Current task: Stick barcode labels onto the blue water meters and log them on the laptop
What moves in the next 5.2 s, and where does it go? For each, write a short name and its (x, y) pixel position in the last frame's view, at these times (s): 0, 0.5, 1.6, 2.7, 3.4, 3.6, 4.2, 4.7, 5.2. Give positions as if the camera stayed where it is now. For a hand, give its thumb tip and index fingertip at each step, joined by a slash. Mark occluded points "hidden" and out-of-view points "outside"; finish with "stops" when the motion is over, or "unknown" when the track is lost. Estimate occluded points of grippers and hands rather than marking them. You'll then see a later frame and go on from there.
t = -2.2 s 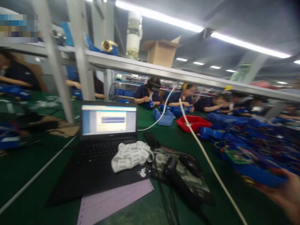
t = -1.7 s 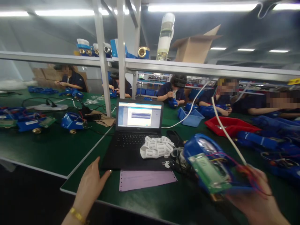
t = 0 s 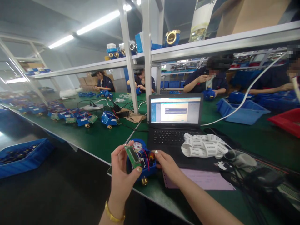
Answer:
blue water meter with green circuit board: (142, 161) (157, 151) hidden (139, 143) stops
strip of white barcode labels: (204, 146) (204, 146) (204, 146) (205, 143) (211, 142) (211, 143) (207, 143) (210, 147) (213, 148)
left hand: (140, 164)/(125, 147) (163, 158)/(159, 139) unknown
right hand: (155, 150)/(151, 154) (171, 155)/(165, 154) (261, 147)/(257, 147) (228, 147)/(227, 137) (238, 153)/(231, 146) (240, 152)/(234, 147) stops

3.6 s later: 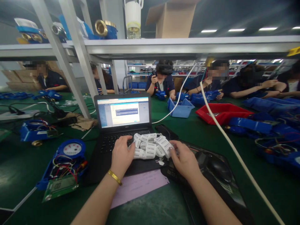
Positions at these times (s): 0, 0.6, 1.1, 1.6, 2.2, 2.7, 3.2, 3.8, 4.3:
strip of white barcode labels: (150, 146) (149, 146) (150, 150) (150, 152) (150, 151) (155, 147) (155, 150) stops
left hand: (132, 144)/(132, 140) (132, 148)/(133, 141) (135, 151)/(135, 143) (139, 153)/(138, 144) (144, 152)/(138, 142) (140, 146)/(140, 141) (154, 159)/(152, 149) (150, 156)/(148, 154) (153, 157)/(151, 144)
right hand: (172, 148)/(170, 144) (171, 149)/(169, 144) (171, 149)/(168, 146) (170, 149)/(168, 146) (163, 159)/(158, 152) (160, 156)/(158, 155) (160, 153)/(160, 152) (158, 158)/(160, 160) (159, 156)/(162, 160)

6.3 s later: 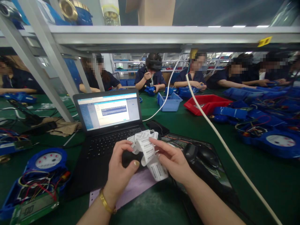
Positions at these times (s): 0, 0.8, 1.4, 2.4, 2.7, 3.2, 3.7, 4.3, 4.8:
blue water meter with green circuit board: (40, 184) (40, 184) (40, 184) (40, 184) (45, 187) (32, 222) outside outside outside
strip of white barcode labels: (148, 150) (146, 154) (143, 154) (142, 162) (142, 161) (131, 183) stops
single white barcode label: hidden hidden hidden (152, 158) (152, 157) (129, 176) (94, 222) outside outside
left hand: (138, 157)/(133, 151) (141, 154)/(140, 155) (138, 156)/(141, 165) (29, 181)/(20, 173) (24, 185)/(27, 184) outside outside outside/(22, 211) (4, 208)/(25, 206)
right hand: (159, 157)/(149, 141) (151, 159)/(147, 152) (150, 158)/(146, 160) (155, 157)/(157, 157) (154, 157)/(156, 156) (133, 174)/(138, 171) (96, 217)/(106, 214) outside outside

